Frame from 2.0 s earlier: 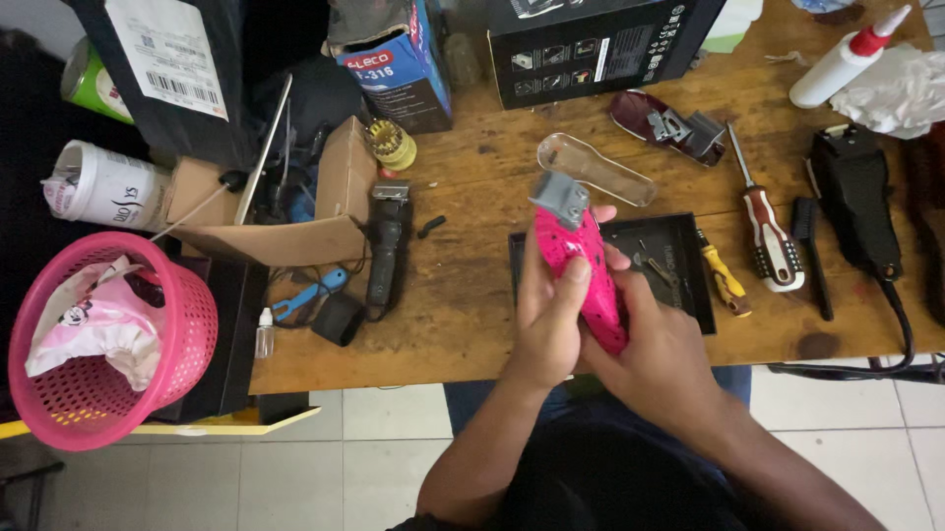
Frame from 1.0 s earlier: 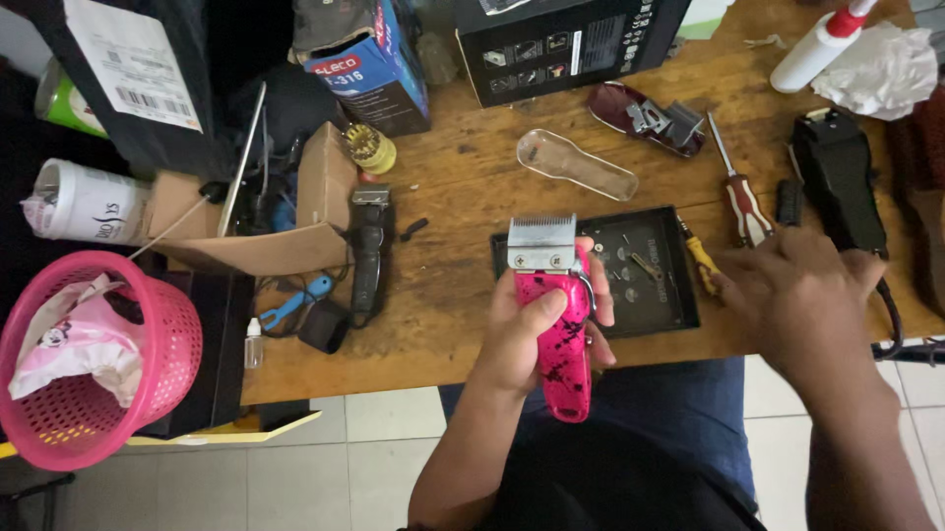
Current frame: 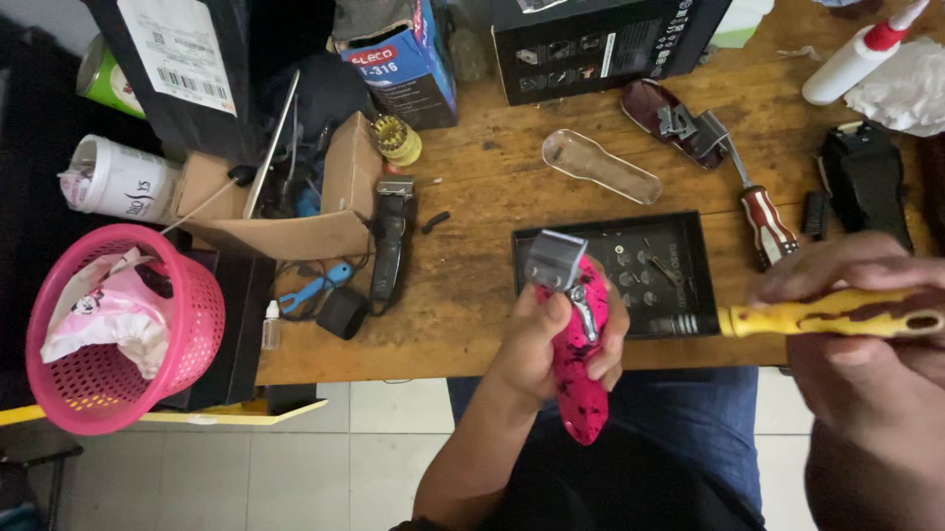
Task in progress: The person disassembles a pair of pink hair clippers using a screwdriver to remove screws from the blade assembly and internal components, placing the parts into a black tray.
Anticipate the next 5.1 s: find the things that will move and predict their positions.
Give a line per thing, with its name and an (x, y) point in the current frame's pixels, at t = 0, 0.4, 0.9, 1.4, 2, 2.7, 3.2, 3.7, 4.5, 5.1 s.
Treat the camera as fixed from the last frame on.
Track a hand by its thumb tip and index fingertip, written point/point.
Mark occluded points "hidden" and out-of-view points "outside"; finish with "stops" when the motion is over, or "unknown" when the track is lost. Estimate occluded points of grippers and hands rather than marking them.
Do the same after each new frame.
pink hair clipper: (571, 336) (587, 349) (600, 348) (588, 333) (568, 335) (566, 333) (560, 337) (564, 341) (564, 348) (604, 361)
small yellow screwdriver: (812, 316) (767, 324) (758, 333) (725, 283) (703, 317) (670, 303) (657, 312) (704, 329) (673, 308) (761, 295)
left hand: (552, 301)/(599, 289) (573, 312)/(616, 297) (602, 300)/(623, 318) (584, 273)/(608, 286) (606, 314)/(605, 286) (600, 294)/(600, 283) (587, 296)/(591, 289) (597, 307)/(597, 295) (595, 302)/(597, 299) (589, 288)/(629, 335)
right hand: (824, 346)/(850, 297) (766, 331)/(811, 296) (760, 380)/(882, 320) (763, 311)/(821, 261) (707, 339)/(680, 314) (656, 317)/(659, 273) (678, 338)/(635, 290) (670, 336)/(671, 314) (692, 327)/(677, 315) (724, 318)/(759, 255)

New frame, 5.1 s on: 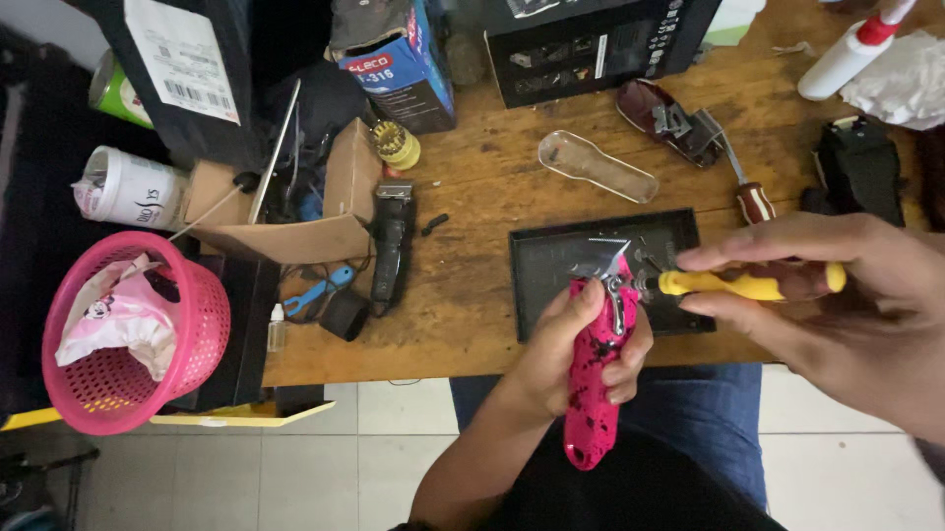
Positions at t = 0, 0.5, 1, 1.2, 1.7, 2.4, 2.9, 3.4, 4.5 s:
pink hair clipper: (598, 354) (624, 359) (608, 360) (604, 358) (556, 339) (545, 339) (549, 350) (552, 347) (541, 334)
small yellow screwdriver: (738, 282) (742, 292) (706, 270) (705, 284) (708, 310) (678, 319) (672, 344) (670, 333) (647, 300)
left hand: (582, 282)/(623, 329) (600, 283)/(644, 304) (587, 275)/(629, 299) (587, 274)/(644, 282) (571, 292)/(583, 294) (587, 335)/(590, 290) (593, 350)/(597, 297) (596, 336)/(600, 289) (575, 291)/(575, 279)
right hand: (710, 307)/(741, 244) (719, 295)/(808, 266) (740, 271)/(797, 226) (739, 299)/(799, 258) (717, 331)/(700, 291) (704, 315)/(657, 309) (691, 340)/(660, 357) (689, 331)/(665, 354) (662, 309)/(640, 267)

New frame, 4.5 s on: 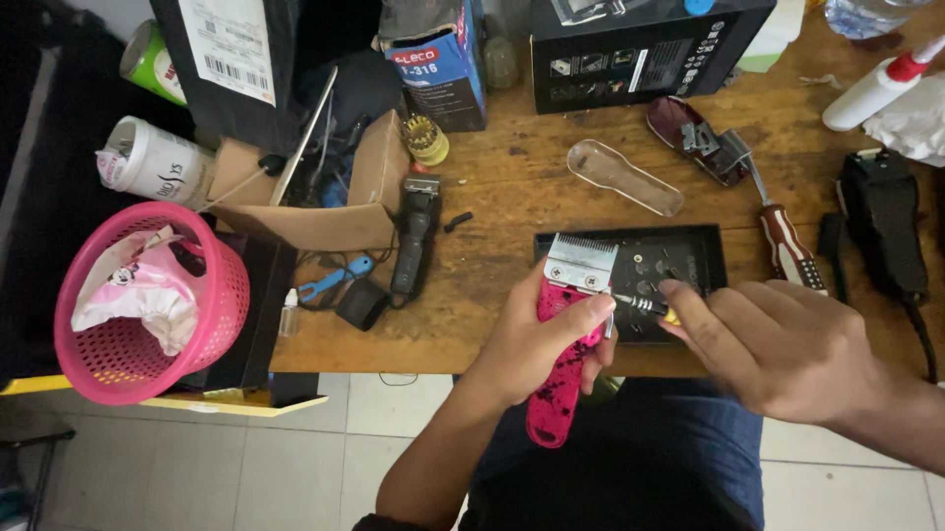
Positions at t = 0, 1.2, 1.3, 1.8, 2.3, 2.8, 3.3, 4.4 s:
pink hair clipper: (565, 341) (560, 340) (558, 339) (556, 343) (555, 340) (555, 338) (564, 362) (594, 337)
small yellow screwdriver: (672, 314) (661, 322) (654, 319) (650, 319) (651, 330) (631, 299) (815, 267) (738, 281)
stars-and-stripes screwdriver: (784, 242) (784, 242) (784, 242) (784, 242) (784, 242) (784, 242) (784, 242) (776, 211)
left hand: (604, 299)/(602, 288) (595, 310)/(599, 288) (592, 305)/(594, 294) (595, 309)/(595, 290) (592, 315)/(591, 293) (579, 287)/(585, 289) (534, 303)/(603, 330) (619, 307)/(612, 290)
right hand: (685, 324)/(669, 281) (669, 344)/(652, 313) (666, 348)/(659, 311) (661, 348)/(653, 312) (661, 325)/(644, 350) (659, 327)/(635, 276) (793, 277)/(808, 247) (735, 261)/(751, 214)

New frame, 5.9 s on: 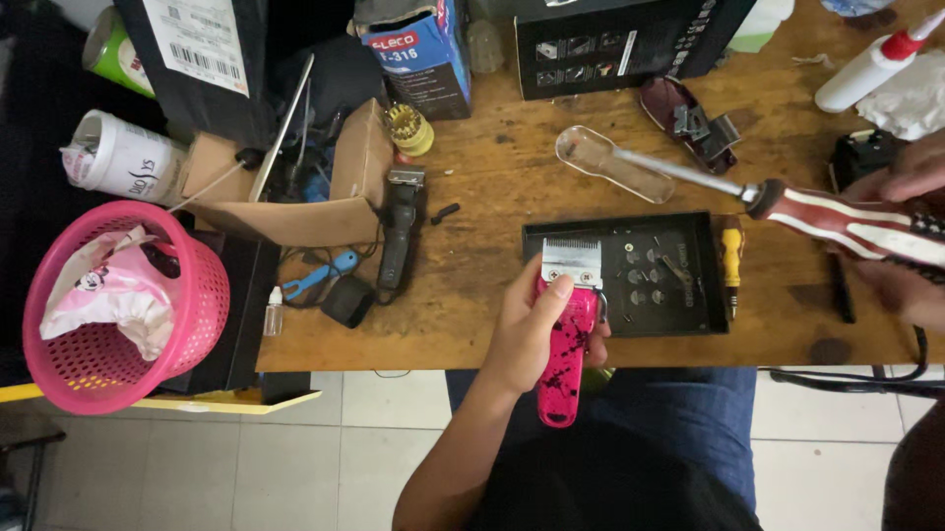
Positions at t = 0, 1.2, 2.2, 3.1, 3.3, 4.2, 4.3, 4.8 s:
pink hair clipper: (565, 332) (575, 336) (584, 342) (584, 339) (585, 340) (538, 319) (524, 316) (475, 294)
stars-and-stripes screwdriver: (820, 214) (791, 197) (789, 215) (781, 211) (778, 209) (735, 185) (700, 174) (811, 140)
left hand: (564, 276)/(586, 271) (595, 286)/(610, 279) (612, 290)/(623, 284) (608, 283)/(618, 283) (612, 285)/(622, 280) (559, 260)/(573, 260) (539, 255)/(553, 259) (482, 238)/(491, 239)
right hand: (852, 212)/(861, 149) (860, 203)/(816, 112) (838, 246)/(822, 148) (830, 230)/(807, 138) (854, 214)/(785, 144) (771, 195)/(832, 61) (716, 197)/(781, 76) (806, 163)/(836, 131)

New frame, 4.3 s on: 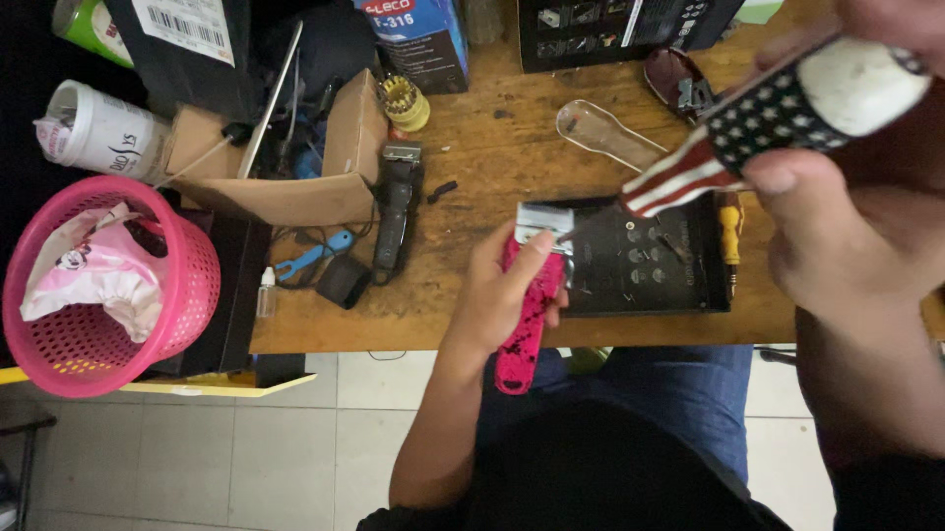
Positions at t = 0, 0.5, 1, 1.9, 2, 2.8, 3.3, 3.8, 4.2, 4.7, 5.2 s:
pink hair clipper: (530, 299) (477, 276) (475, 263) (481, 234) stops
small yellow screwdriver: (729, 242) (729, 242) (729, 242) (739, 262) (741, 265) (775, 241) (831, 260) (900, 275) (910, 285) (775, 224) (719, 213)
stars-and-stripes screwdriver: (731, 148) (812, 110) (839, 213) (802, 181) stops
left hand: (546, 236)/(560, 240) (485, 217)/(494, 218) (502, 216)/(482, 207) (522, 204)/(487, 180) (521, 203)/(488, 182) (643, 215)/(638, 194) (682, 271)/(678, 278) (687, 298)/(679, 300) (692, 324)/(706, 297) (644, 187)/(647, 171) (636, 186)/(635, 173)
right hand: (748, 174)/(832, 36) (831, 139)/(864, 105) (822, 260)/(878, 260) (727, 228)/(733, 206) (724, 228)/(725, 199) (759, 283)/(803, 245) (823, 296)/(885, 269) (892, 305)/outside (889, 310)/outside (750, 267)/(799, 237) (713, 254)/(752, 224)

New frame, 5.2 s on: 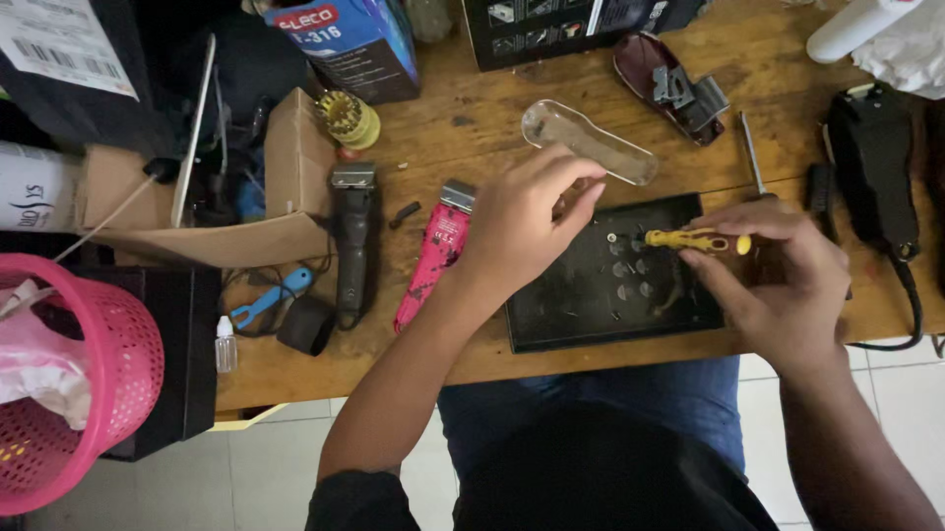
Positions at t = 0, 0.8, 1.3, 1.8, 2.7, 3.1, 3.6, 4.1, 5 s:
small yellow screwdriver: (691, 239) (741, 225) (843, 218) (828, 256) (648, 244) (699, 232) (769, 237) (783, 229) (835, 209)
left hand: (600, 192)/(597, 177) (627, 226)/(633, 209) (655, 94)/(650, 88) (641, 58)/(653, 43) (588, 185)/(598, 166) (608, 231)/(616, 199) (608, 199)/(605, 182) (663, 62)/(671, 51) (631, 111)/(639, 87)
right hand: (688, 258)/(728, 227) (762, 241)/(822, 224) (851, 243)/(919, 247) (829, 268)/(904, 277) (645, 264)/(687, 247) (711, 249)/(761, 239) (786, 247)/(844, 252) (781, 234)/(841, 252) (822, 212)/(889, 234)

